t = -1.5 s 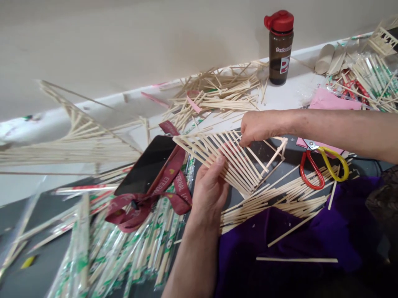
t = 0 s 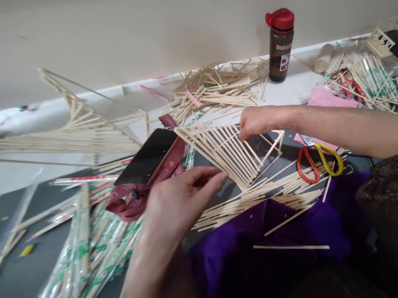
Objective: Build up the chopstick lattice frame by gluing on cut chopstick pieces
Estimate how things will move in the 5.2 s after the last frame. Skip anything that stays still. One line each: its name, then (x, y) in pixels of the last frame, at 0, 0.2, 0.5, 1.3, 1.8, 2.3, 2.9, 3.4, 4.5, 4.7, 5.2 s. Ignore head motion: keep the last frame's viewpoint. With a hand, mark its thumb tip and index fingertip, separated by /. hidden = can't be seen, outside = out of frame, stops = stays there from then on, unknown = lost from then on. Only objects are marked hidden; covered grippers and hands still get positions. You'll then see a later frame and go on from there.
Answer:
right hand: (243, 141)/(247, 141) (242, 140)/(248, 141) (242, 140)/(247, 141) (241, 139)/(247, 142) (242, 140)/(246, 143) (241, 138)/(247, 144) (243, 138)/(247, 143) (242, 138)/(247, 144) (243, 139)/(247, 142) (241, 138)/(245, 138) (240, 123)/(240, 128)

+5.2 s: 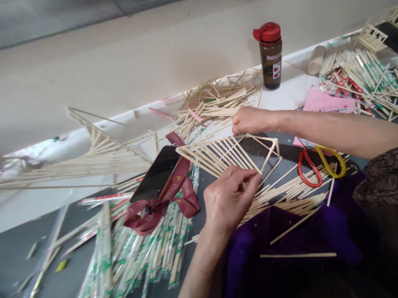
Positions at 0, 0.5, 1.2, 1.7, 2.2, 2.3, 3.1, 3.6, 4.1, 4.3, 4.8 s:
cut chopstick piece: (247, 154) (247, 155) (247, 156) (248, 156) (247, 155) (247, 155) (247, 156) (247, 158) (249, 162) (249, 162) hidden
left hand: (257, 176)/(258, 175) (257, 174)/(258, 175) (255, 174)/(258, 176) (256, 174)/(258, 175) (256, 174)/(257, 175) (255, 174)/(257, 175) (257, 175)/(259, 176) (256, 174)/(258, 176) (252, 175)/(257, 176) (238, 174)/(243, 173) (210, 192)/(221, 187)
right hand: (238, 133)/(239, 138) (233, 138)/(231, 141) (231, 138)/(229, 140) (232, 137)/(230, 142) (235, 139)/(232, 142) (236, 139)/(233, 143) (252, 129)/(252, 133) (258, 132)/(257, 135) (286, 100)/(276, 109) (266, 165)/(268, 157) (262, 177)/(266, 171)

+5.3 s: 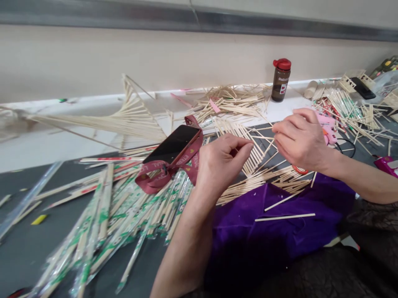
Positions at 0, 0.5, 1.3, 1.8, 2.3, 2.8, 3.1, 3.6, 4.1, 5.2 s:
cut chopstick piece: hidden (257, 143) (226, 130) (229, 131) (233, 134) (274, 159) (277, 160) (274, 157) (279, 165) (284, 166)
left hand: (251, 146)/(254, 148) (256, 135)/(259, 136) (234, 124)/(230, 128) (231, 122)/(232, 129) (237, 122)/(234, 130) (278, 152)/(279, 156) (282, 152)/(283, 157) (279, 154)/(278, 160) (286, 159)/(284, 164) (291, 162)/(287, 166)
right hand: (277, 137)/(279, 142) (287, 161)/(284, 160) (259, 148)/(260, 154) (257, 147)/(257, 156) (256, 154)/(259, 161) (282, 119)/(286, 130) (274, 130)/(272, 129) (273, 131)/(266, 135) (284, 123)/(276, 128) unknown

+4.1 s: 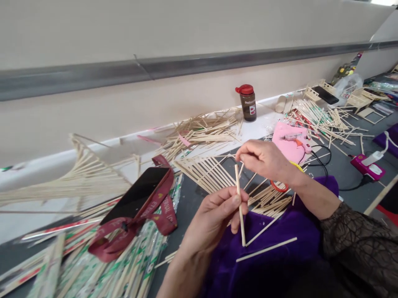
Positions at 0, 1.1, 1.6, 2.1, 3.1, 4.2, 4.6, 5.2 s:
cut chopstick piece: (240, 204) (250, 201) (250, 204) (247, 204) (222, 172) stops
pink hot glue gun: (296, 136) hidden (306, 126) (298, 118) (257, 115) (255, 128) stops
left hand: (245, 197)/(248, 199) (255, 196)/(255, 197) (255, 199)/(256, 200) (252, 200)/(252, 201) (224, 167)/(230, 169) (226, 164)/(230, 166) (225, 163)/(229, 166) (222, 163)/(229, 164)

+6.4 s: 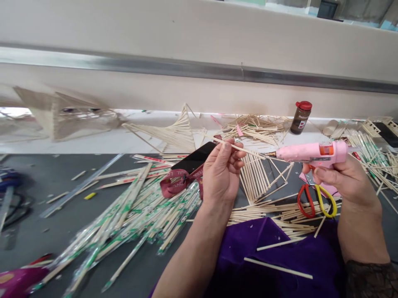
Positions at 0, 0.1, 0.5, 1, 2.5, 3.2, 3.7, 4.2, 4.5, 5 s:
cut chopstick piece: (240, 149) (239, 148) (239, 149) (239, 149) (239, 150) (245, 147) (273, 167) (283, 173) (282, 175) (280, 147)
pink hot glue gun: (316, 155) (313, 155) (309, 157) (307, 158) (321, 136) (368, 129) (343, 162) (346, 167) (349, 175) hidden
left hand: (233, 138)/(233, 141) (231, 138)/(231, 141) (232, 139)/(231, 142) (231, 138)/(231, 142) (229, 141)/(235, 141) (245, 139)/(247, 143) (275, 162)/(276, 161) (285, 169)/(285, 168) (286, 174)/(287, 172) (237, 159)/(238, 154)
right hand: (314, 171)/(307, 173) (311, 171)/(307, 176) (307, 171)/(307, 181) (306, 171)/(301, 177) (319, 145)/(310, 153) (348, 155)/(347, 134) (344, 165)/(346, 169) (313, 177)/(309, 177) (282, 183)/(286, 189) (276, 152)/(281, 155)

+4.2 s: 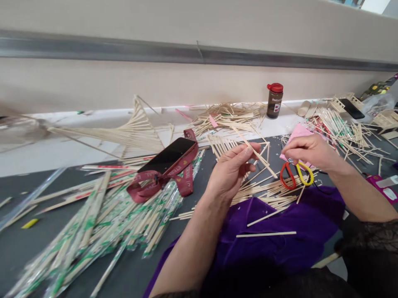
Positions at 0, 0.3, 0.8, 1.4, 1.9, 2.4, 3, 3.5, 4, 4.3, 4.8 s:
chopstick lattice frame: (228, 147) (228, 147) (228, 147) (234, 156) (233, 156) (234, 156) (233, 157) (234, 157) stops
cut chopstick piece: (256, 152) (255, 153) (251, 129) (241, 134) (241, 133) (242, 136) (244, 142) (246, 143) (250, 146) stops
left hand: (256, 148)/(258, 148) (257, 151)/(259, 150) (207, 147)/(207, 142) (219, 154)/(219, 152) (231, 154)/(232, 153) (233, 150)/(234, 149) stops
right hand: (286, 152)/(284, 154) (256, 161)/(261, 167) (248, 134)/(253, 137) (241, 139)/(244, 137) (241, 138)/(244, 137) (239, 138)/(242, 140) (238, 143)/(243, 144) (241, 144)/(246, 143) (247, 147)/(252, 146) stops

